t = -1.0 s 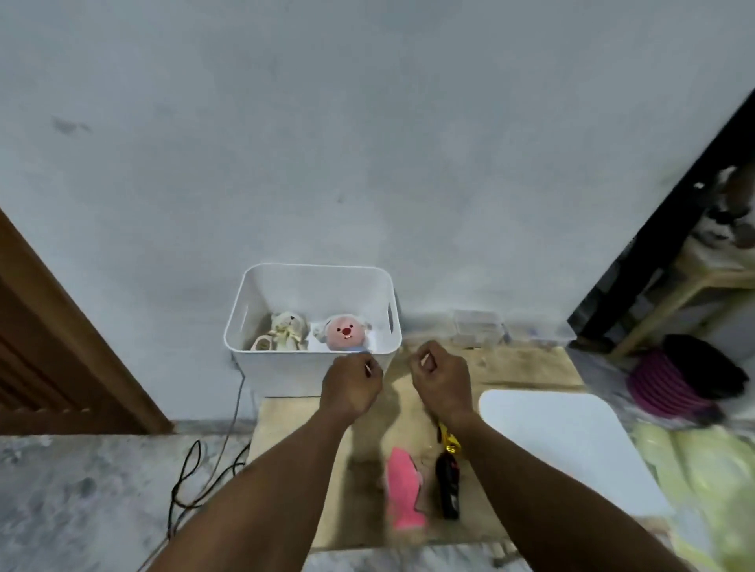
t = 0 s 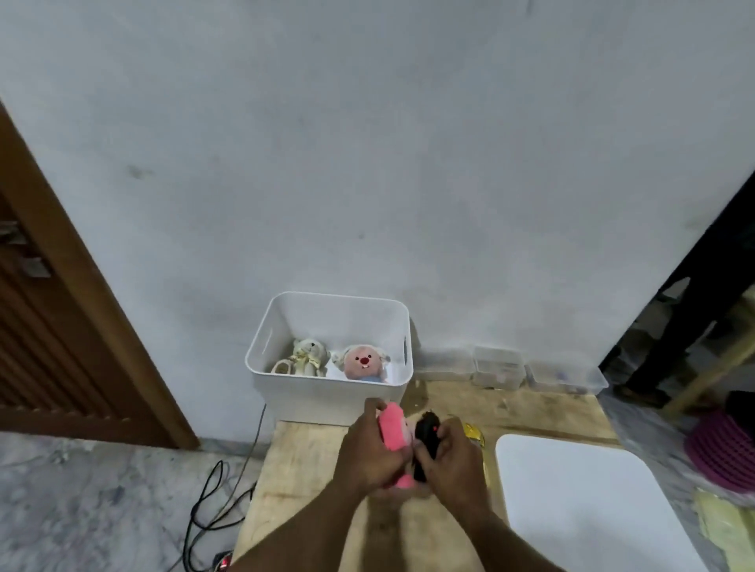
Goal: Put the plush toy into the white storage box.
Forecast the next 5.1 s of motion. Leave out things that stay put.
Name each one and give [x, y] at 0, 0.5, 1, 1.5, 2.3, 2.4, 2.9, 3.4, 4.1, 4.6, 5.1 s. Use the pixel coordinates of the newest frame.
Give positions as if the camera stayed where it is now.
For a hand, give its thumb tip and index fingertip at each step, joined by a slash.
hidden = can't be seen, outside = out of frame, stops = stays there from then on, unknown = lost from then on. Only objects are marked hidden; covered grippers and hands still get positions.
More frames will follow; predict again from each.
pink dolphin plush toy: [395, 439] [303, 310] [317, 354] [317, 354] [317, 354] [317, 354] [317, 354] [317, 354] hidden hidden hidden
black toy car: [426, 443] [359, 330] [339, 369] [339, 369] [339, 369] [339, 369] [339, 369] hidden hidden hidden hidden
white storage box lid: [593, 512] [593, 512] [593, 512] [593, 512] [591, 513] [592, 514] [614, 452] [479, 331] [331, 333] stops
left hand: [419, 446]/[393, 414] [306, 298]/[304, 298] [314, 331]/[297, 314] [379, 348]/[381, 357] [524, 473]/[501, 476] [522, 470]/[504, 475] [528, 415]/[524, 413] [391, 292]/[393, 280] [257, 325]/[265, 315] [266, 321]/[266, 301] [270, 308]/[271, 288]
right hand: [415, 447]/[438, 442] [345, 325]/[363, 310] [355, 334]/[368, 316] [459, 355]/[458, 359] [665, 510]/[676, 500] [661, 513]/[665, 508] [697, 441]/[699, 449] [551, 327]/[557, 325] [394, 327]/[403, 322] [400, 327]/[406, 304] [397, 314]/[402, 296]

